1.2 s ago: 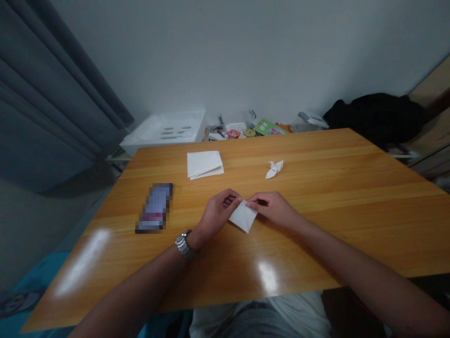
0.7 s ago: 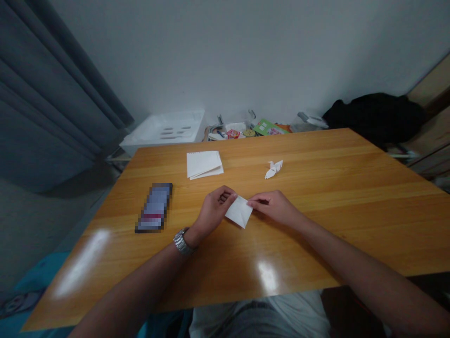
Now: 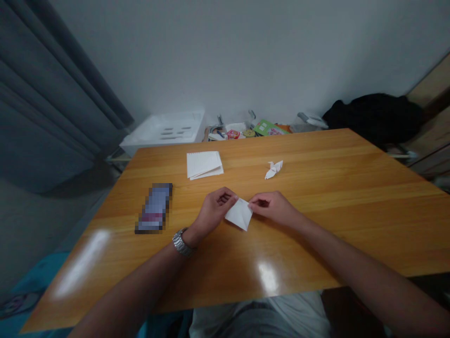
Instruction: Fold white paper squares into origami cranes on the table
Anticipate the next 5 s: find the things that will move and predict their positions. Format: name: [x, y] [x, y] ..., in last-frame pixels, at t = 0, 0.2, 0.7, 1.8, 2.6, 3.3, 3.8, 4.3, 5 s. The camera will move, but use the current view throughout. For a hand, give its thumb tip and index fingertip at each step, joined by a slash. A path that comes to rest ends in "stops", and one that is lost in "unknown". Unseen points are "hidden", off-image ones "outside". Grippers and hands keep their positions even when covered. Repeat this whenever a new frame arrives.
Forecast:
small folded white paper square: [239, 214] [243, 219] [248, 208] [251, 211] [253, 216] [250, 213] [251, 210] [250, 210] [237, 200]
left hand: [239, 198]/[236, 201] [243, 202]/[240, 206] [242, 201]/[240, 202] [243, 203]/[241, 205] [245, 207]/[243, 210] [242, 204]/[240, 206] [249, 220]/[251, 211] [248, 226]/[252, 213] [239, 212]/[239, 197]
right hand: [249, 207]/[247, 208] [247, 207]/[245, 208] [251, 198]/[251, 201] [252, 197]/[251, 200] [247, 206]/[246, 207] [252, 197]/[252, 202] [254, 197]/[254, 200] [253, 199]/[251, 199] [251, 209]/[246, 209]

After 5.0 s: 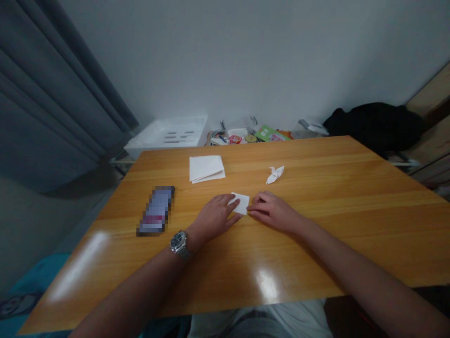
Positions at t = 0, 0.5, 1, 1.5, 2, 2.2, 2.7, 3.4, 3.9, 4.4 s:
small folded white paper square: [238, 204] [243, 206] [243, 205] [245, 206] [247, 205] [247, 204] [242, 199] [239, 204] [238, 206] [242, 208]
left hand: [240, 216]/[241, 202] [243, 220]/[247, 204] [243, 216]/[244, 205] [243, 217]/[246, 206] [243, 225]/[248, 217] [244, 224]/[248, 212] [240, 213]/[239, 201] [242, 217]/[240, 200] [239, 214]/[240, 202] [244, 220]/[245, 207]
right hand: [252, 214]/[248, 213] [254, 210]/[247, 207] [253, 212]/[246, 211] [254, 208]/[250, 209] [257, 204]/[253, 204] [258, 205]/[254, 206] [253, 214]/[246, 211] [253, 212]/[245, 206] [253, 210]/[245, 207] [254, 208]/[249, 210]

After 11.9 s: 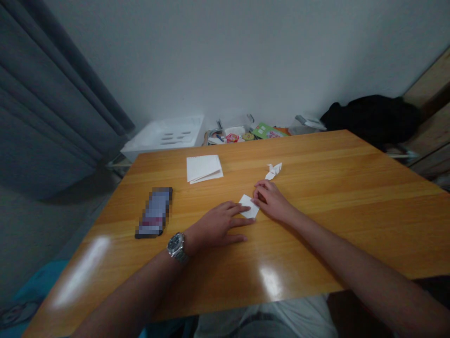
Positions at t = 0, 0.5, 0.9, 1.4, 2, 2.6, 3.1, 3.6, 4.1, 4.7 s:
left hand: [247, 240]/[256, 223] [245, 227]/[253, 214] [239, 218]/[242, 209] [239, 209]/[240, 208] [241, 211]/[243, 208] [245, 224]/[249, 209] [248, 226]/[246, 208] [246, 222]/[244, 207] [247, 228]/[248, 209] [250, 230]/[253, 211]
right hand: [254, 199]/[255, 199] [252, 204]/[246, 201] [251, 207]/[245, 204] [248, 212]/[242, 210] [249, 210]/[243, 208] [253, 203]/[246, 204] [253, 202]/[246, 198] [254, 207]/[245, 200] stops

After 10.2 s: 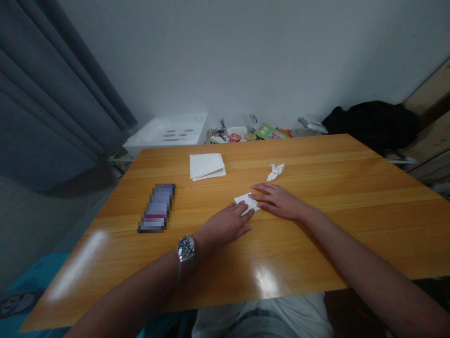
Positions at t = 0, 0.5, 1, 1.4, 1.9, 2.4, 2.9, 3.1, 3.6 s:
left hand: [251, 229]/[254, 212] [251, 228]/[253, 211] [251, 229]/[252, 210] [250, 224]/[248, 205] [248, 223]/[248, 205] [244, 219]/[246, 202] [242, 214]/[241, 199] [241, 215]/[242, 200] [241, 218]/[244, 201]
right hand: [259, 205]/[249, 197] [261, 212]/[250, 203] [257, 206]/[249, 194] [257, 205]/[251, 191] [251, 219]/[243, 195] [255, 207]/[249, 189] [255, 224]/[246, 207] [254, 223]/[244, 205] [253, 218]/[244, 202]

